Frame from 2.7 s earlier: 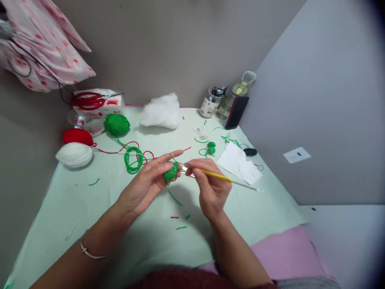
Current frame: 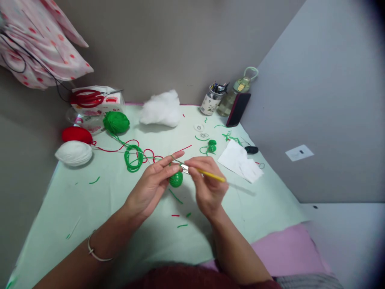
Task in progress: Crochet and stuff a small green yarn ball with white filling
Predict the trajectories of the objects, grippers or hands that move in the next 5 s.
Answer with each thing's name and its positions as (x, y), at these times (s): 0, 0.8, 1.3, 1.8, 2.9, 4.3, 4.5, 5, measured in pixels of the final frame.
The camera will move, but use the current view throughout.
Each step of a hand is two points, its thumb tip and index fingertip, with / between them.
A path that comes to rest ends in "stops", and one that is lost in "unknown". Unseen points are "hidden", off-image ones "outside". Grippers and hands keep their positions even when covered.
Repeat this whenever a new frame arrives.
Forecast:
small green crocheted ball: (176, 179) (173, 176) (176, 181) (170, 183) (170, 186) (124, 163) (117, 167) (127, 186)
yellow-handled crochet hook: (212, 175) (221, 165) (218, 165) (220, 163) (191, 194) (131, 164) (89, 183) (112, 200)
orange thread snips: (186, 170) (186, 170) (186, 170) (186, 170) hidden (193, 171) (196, 168) (179, 176)
green yarn strand: (174, 159) (170, 157) (172, 159) (173, 159) (171, 165) (142, 160) (138, 165) (150, 177)
left hand: (181, 165)/(183, 153) (180, 163)/(178, 149) (182, 167)/(182, 152) (182, 165)/(184, 152) (182, 165)/(182, 153) (129, 139)/(125, 131) (105, 141)/(104, 130) (125, 160)/(119, 149)
right hand: (193, 168)/(185, 165) (198, 164)/(189, 163) (201, 161)/(193, 162) (200, 161)/(194, 162) (184, 173)/(174, 168) (200, 176)/(194, 175) (204, 170)/(195, 168) (178, 183)/(174, 177)

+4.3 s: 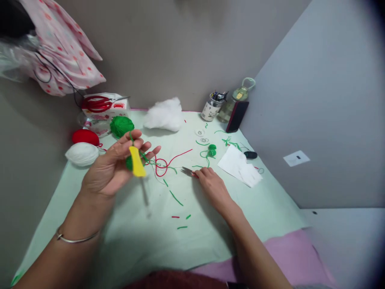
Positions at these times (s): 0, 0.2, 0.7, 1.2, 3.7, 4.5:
small green crocheted ball: (131, 162) (124, 163) (131, 175) (145, 202) hidden hidden
yellow-handled crochet hook: (137, 163) (103, 177) (123, 194) (140, 246) (210, 218) (210, 218)
orange thread snips: (194, 174) (196, 171) (182, 178) (174, 207) (173, 243) (173, 243)
green yarn strand: (147, 160) (144, 164) (155, 176) hidden (138, 206) (138, 206)
left hand: (136, 141)/(133, 134) (118, 141)/(116, 132) (134, 157)/(128, 149) (140, 200)/(141, 181) unknown
right hand: (200, 178)/(195, 177) (204, 173)/(195, 171) (179, 182)/(175, 177) (174, 213)/(165, 200) (169, 192)/(167, 192) (163, 204)/(167, 204)

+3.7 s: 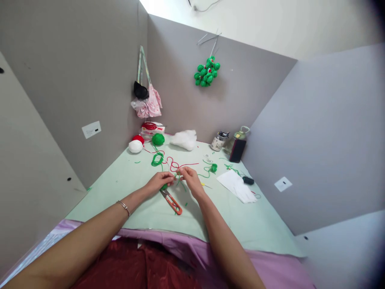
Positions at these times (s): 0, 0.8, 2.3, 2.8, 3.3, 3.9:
small green crocheted ball: hidden hidden (170, 176) (167, 177) (201, 161) (209, 163)
right hand: (179, 167)/(177, 174) (175, 167)/(175, 177) (169, 177)/(165, 172) (161, 182)/(162, 174) (197, 162)/(200, 161) (231, 163)/(234, 163)

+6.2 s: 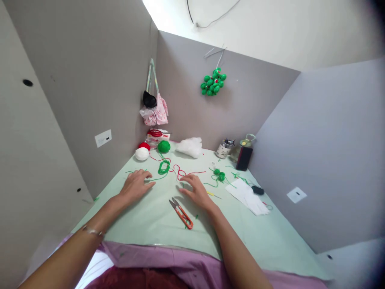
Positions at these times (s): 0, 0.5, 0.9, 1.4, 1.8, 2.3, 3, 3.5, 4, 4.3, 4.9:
green yarn strand: (153, 179) (174, 181) (198, 193) (198, 204) (193, 196) (197, 195) (196, 204) (192, 202) (193, 200) (192, 201) (190, 202)
left hand: (153, 183)/(152, 181) (194, 193)/(190, 196) (216, 214)/(208, 218) (197, 190)/(193, 197) (189, 184)/(186, 192) (182, 185)/(179, 193) (193, 196)/(193, 197) (188, 198)/(186, 203) (190, 199)/(195, 200) (188, 203)/(189, 209) (189, 203)/(187, 210)
right hand: (181, 189)/(181, 180) (194, 177)/(191, 186) (204, 178)/(203, 185) (205, 201)/(201, 207) (195, 200)/(192, 203) (218, 193)/(216, 192) (202, 201)/(200, 205) (197, 198)/(198, 200) (197, 195)/(197, 198) (196, 196)/(196, 200) (191, 199)/(192, 204)

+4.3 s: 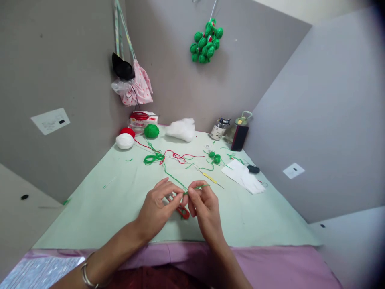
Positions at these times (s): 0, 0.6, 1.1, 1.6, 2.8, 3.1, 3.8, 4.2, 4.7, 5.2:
yellow-handled crochet hook: (209, 177) (209, 177) (209, 177) (209, 177) (209, 177) (207, 175) (222, 166) (214, 187) (227, 205) (210, 251)
green yarn strand: (186, 192) (183, 193) (180, 193) (181, 193) (183, 196) (178, 192) (181, 193) (187, 200) stops
left hand: (181, 194)/(183, 201) (183, 195)/(181, 203) (178, 190)/(176, 195) (180, 190)/(178, 195) (181, 198)/(180, 201) (177, 190)/(174, 194) (180, 190)/(178, 194) (187, 199)/(183, 203) (183, 195)/(180, 202) (185, 200)/(179, 207)
right hand: (190, 186)/(191, 190) (184, 190)/(187, 195) (184, 192)/(184, 189) (182, 193)/(182, 195) (186, 189)/(185, 194) (217, 180)/(213, 180) (222, 173)/(221, 174) (204, 191)/(202, 192) (209, 203)/(210, 201) (193, 222)/(194, 215)

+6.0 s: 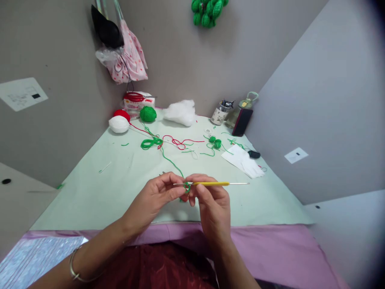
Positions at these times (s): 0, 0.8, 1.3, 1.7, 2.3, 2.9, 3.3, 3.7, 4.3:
yellow-handled crochet hook: (212, 184) (212, 182) (223, 183) (221, 184) (220, 182) (216, 184) (208, 209) (226, 191) (212, 193)
green yarn strand: (187, 186) (186, 190) (190, 179) (187, 177) (187, 182) (186, 183) (183, 178) (184, 182) (186, 185)
left hand: (187, 187)/(183, 193) (163, 143)/(174, 168) (184, 175)/(199, 172) (191, 183)/(192, 165) (188, 184)/(189, 161) (188, 182)/(188, 168) (193, 188)/(177, 155) (189, 185)/(189, 165) (191, 188)/(190, 166)
right hand: (197, 185)/(193, 182) (200, 185)/(196, 183) (208, 183)/(204, 181) (206, 182)/(202, 181) (206, 181)/(203, 179) (201, 182)/(197, 179) (190, 193)/(186, 184) (207, 186)/(202, 183) (193, 187)/(190, 185)

